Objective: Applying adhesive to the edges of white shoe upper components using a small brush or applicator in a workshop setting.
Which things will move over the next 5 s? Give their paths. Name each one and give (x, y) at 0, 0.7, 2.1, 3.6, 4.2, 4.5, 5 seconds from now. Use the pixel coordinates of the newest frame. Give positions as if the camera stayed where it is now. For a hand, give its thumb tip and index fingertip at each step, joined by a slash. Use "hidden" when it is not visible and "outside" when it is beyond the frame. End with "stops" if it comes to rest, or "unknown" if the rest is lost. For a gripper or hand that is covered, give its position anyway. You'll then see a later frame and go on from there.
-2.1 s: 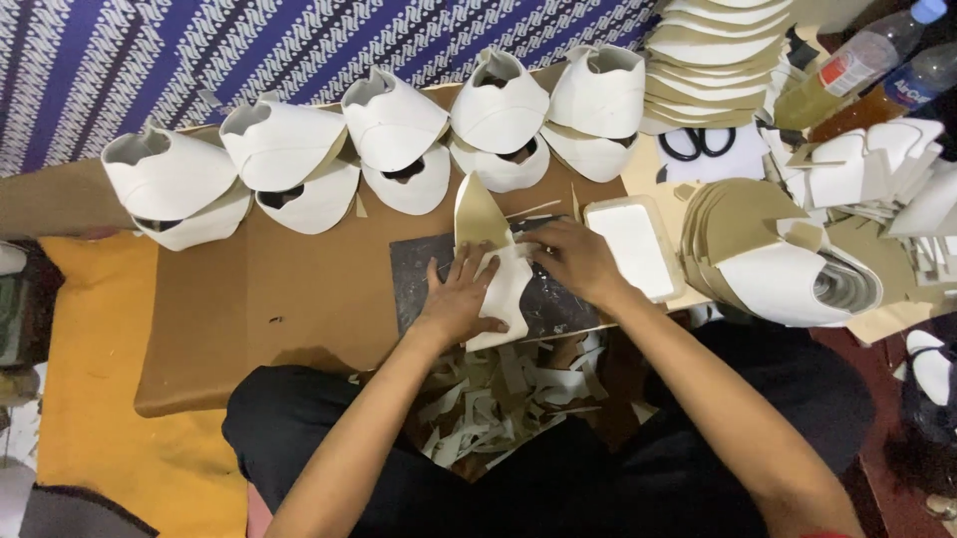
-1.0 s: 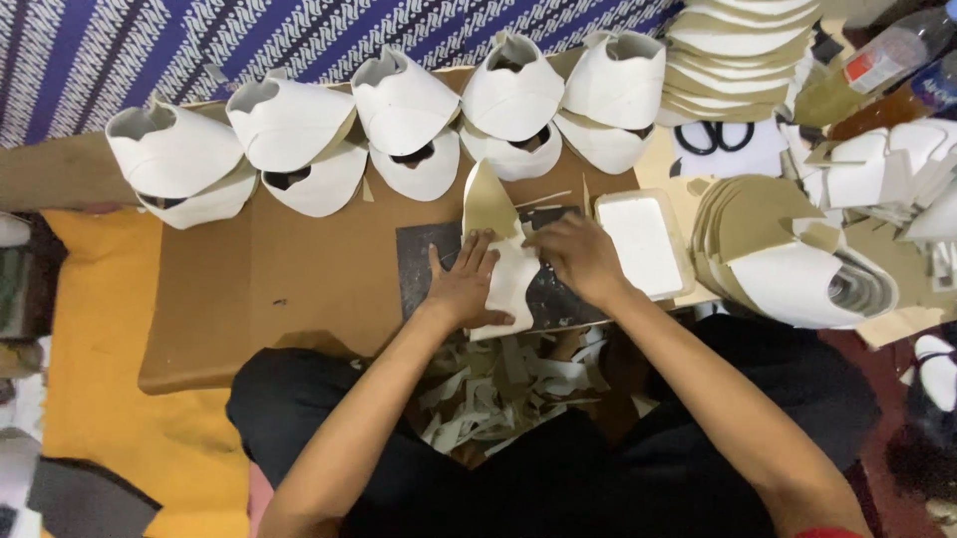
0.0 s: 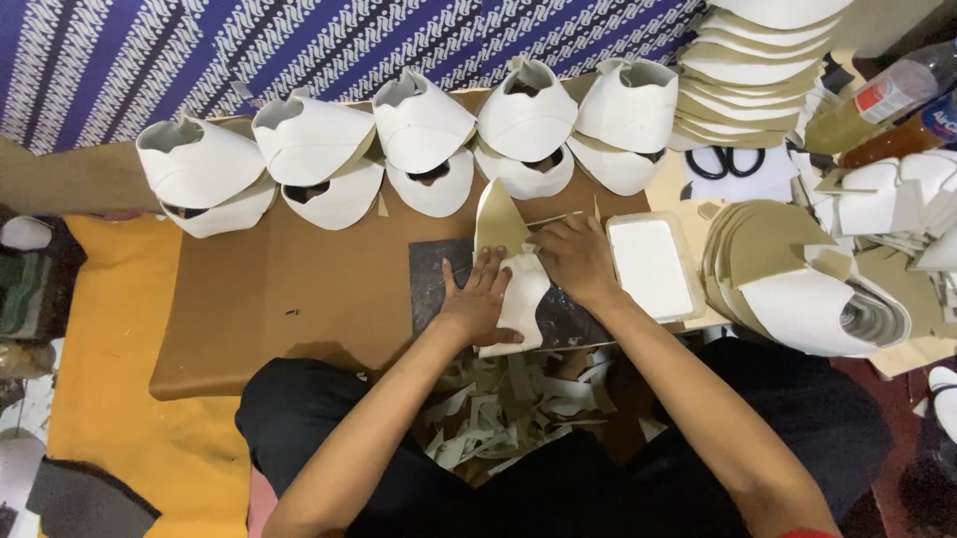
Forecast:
white and tan shoe upper: (510, 263) (511, 263) (518, 248) (522, 260) (518, 258) (521, 240) (519, 241)
small glue sponge applicator: (531, 247) (545, 275) (665, 240) (553, 253) (539, 256) (503, 262) (502, 268)
left hand: (521, 339)/(505, 272) (522, 337)/(507, 272) (509, 368)/(519, 284) (511, 338)/(531, 298) (512, 344)/(530, 298) (513, 348)/(524, 309) (511, 346)/(526, 308)
right hand: (537, 247)/(534, 241) (548, 270)/(551, 279) (667, 248)/(670, 239) (552, 259)/(558, 256) (533, 265)/(543, 259) (496, 269)/(505, 256) (500, 273)/(507, 261)

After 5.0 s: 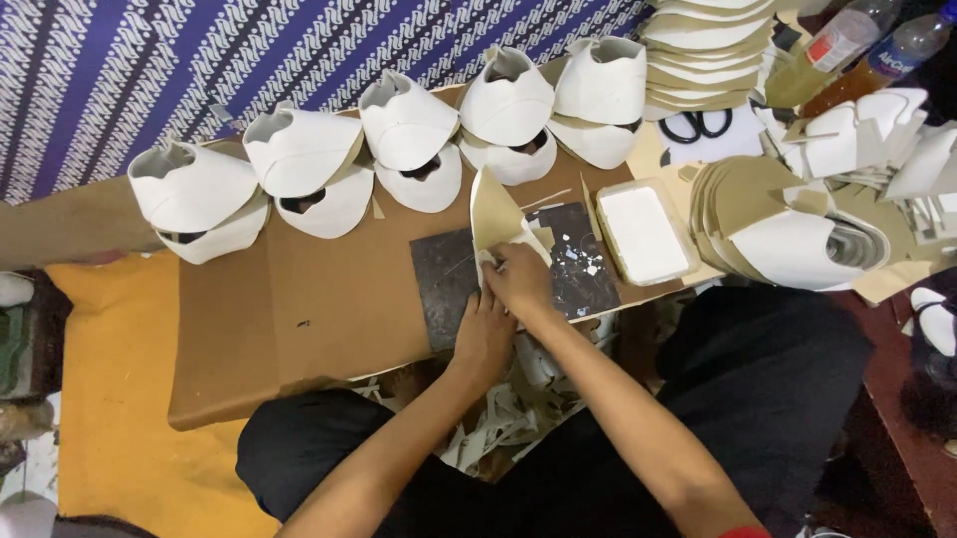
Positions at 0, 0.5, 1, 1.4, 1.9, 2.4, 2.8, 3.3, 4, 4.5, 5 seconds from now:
small glue sponge applicator: (487, 260) (541, 231) (538, 233) (536, 234) (479, 256) (546, 228) (615, 201) (638, 215) (650, 262) (527, 258) (481, 266)
left hand: (507, 336)/(515, 297) (503, 338)/(517, 285) (506, 333)/(517, 285) (508, 333)/(517, 287) (505, 334)/(509, 304) (507, 332)/(517, 288) (525, 336)/(518, 283) (521, 335)/(507, 282) (480, 328)/(498, 289) (479, 327)/(498, 293) (484, 328)/(495, 306)
right hand: (487, 265)/(492, 253) (544, 236)/(551, 238) (539, 242)/(547, 236) (533, 247)/(542, 239) (475, 262)/(482, 254) (544, 232)/(552, 228) (613, 207)/(623, 197) (643, 223)/(644, 214) (657, 276)/(659, 263) (536, 263)/(523, 253) (484, 265)/(484, 274)

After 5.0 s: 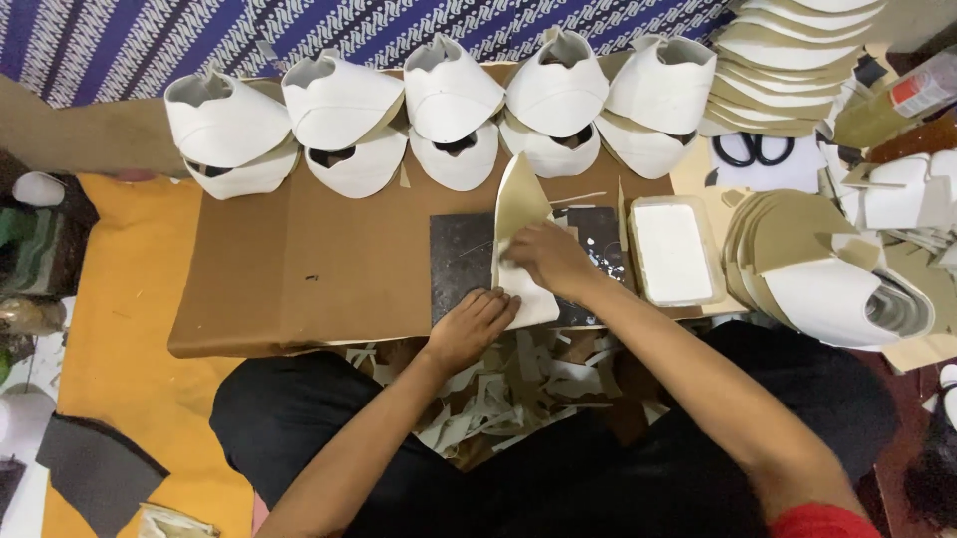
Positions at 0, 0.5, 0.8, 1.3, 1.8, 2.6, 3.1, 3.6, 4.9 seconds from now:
small glue sponge applicator: (507, 257) (517, 282) (526, 282) (545, 278) (540, 310) (552, 280) (558, 317) (558, 307) (500, 271)
right hand: (511, 257)/(509, 265) (522, 276)/(515, 284) (532, 277)/(525, 281) (550, 279)/(544, 278) (544, 315)/(537, 305) (554, 286)/(548, 276) (566, 310)/(560, 317) (565, 306)/(557, 303) (505, 262)/(496, 270)

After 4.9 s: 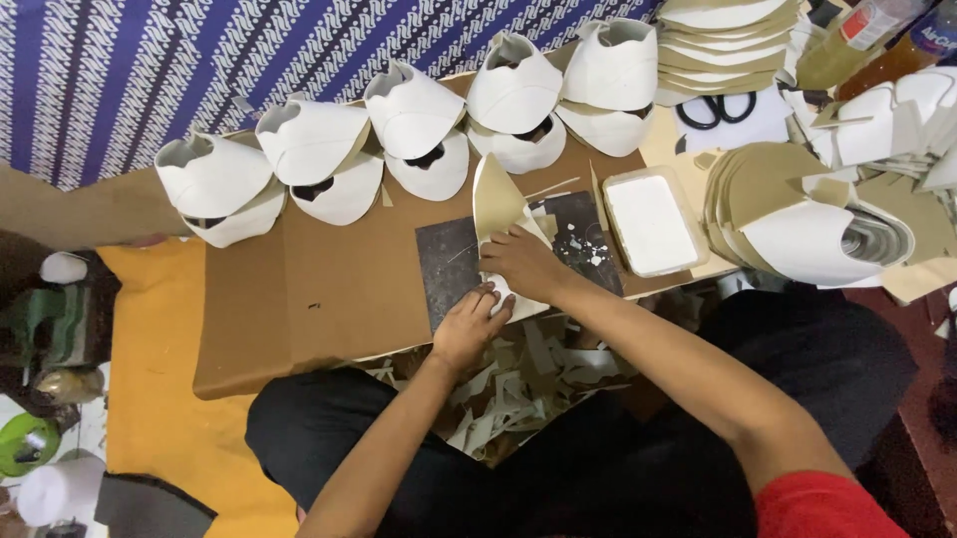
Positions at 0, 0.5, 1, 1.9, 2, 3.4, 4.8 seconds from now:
small glue sponge applicator: (487, 271) (523, 295) (562, 292) (542, 278) (535, 266) (502, 256) (508, 273)
right hand: (491, 261)/(485, 270) (534, 291)/(527, 298) (563, 299)/(561, 289) (541, 283)/(534, 273) (538, 267)/(531, 260) (501, 262)/(501, 252) (510, 265)/(512, 269)

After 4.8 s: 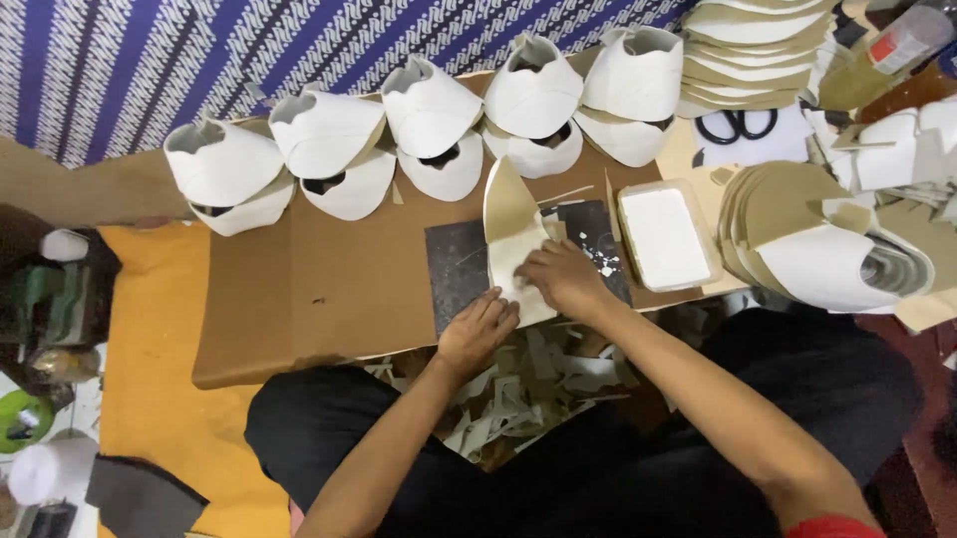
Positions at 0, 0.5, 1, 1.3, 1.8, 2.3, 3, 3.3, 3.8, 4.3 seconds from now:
white and tan shoe upper: (514, 239) (522, 241) (519, 243) (523, 244) (525, 241) (524, 239) (531, 227) stops
small glue sponge applicator: (520, 281) (550, 347) (554, 247) (552, 231) (561, 239) (554, 277) (607, 270) (561, 275) (556, 296) (557, 272)
left hand: (505, 320)/(514, 305) (502, 323)/(516, 305) (504, 323)/(515, 309) (508, 325)/(519, 309) (534, 310)/(515, 314) (542, 320)/(511, 295) (539, 268)/(514, 252) (545, 265)/(524, 252) stops
right hand: (523, 273)/(524, 277) (563, 350)/(553, 347) (552, 252)/(553, 243) (552, 237)/(555, 231) (559, 242)/(565, 242) (555, 283)/(552, 269) (607, 281)/(611, 262) (571, 276)/(560, 269) (562, 290)/(551, 296) (563, 275)/(554, 266)

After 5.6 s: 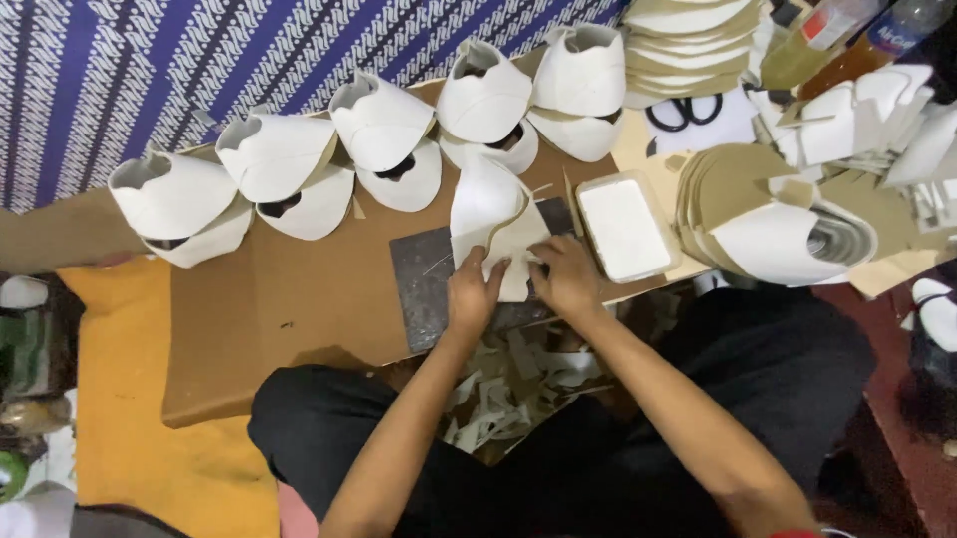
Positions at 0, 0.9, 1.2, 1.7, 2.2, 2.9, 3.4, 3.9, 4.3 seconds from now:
white and tan shoe upper: (495, 224) (485, 288) (472, 290) (471, 283) (478, 288) (501, 288) (510, 282) (505, 289) (504, 291)
small glue sponge applicator: (534, 256) (529, 308) (507, 263) (491, 274) (499, 275) (514, 291) (626, 213) (617, 208) (628, 187)
left hand: (508, 260)/(488, 260) (448, 242)/(465, 238) (462, 236)/(451, 235) (457, 215)/(430, 218) (470, 230)/(442, 224) (490, 229)/(490, 206) (519, 296)/(499, 244) (514, 305)/(497, 230) (512, 303)/(494, 231)
right hand: (532, 265)/(530, 255) (531, 320)/(522, 294) (508, 271)/(508, 253) (494, 283)/(489, 267) (498, 281)/(500, 269) (512, 296)/(519, 286) (629, 226)/(628, 204) (622, 215)/(623, 208) (636, 195)/(634, 181)

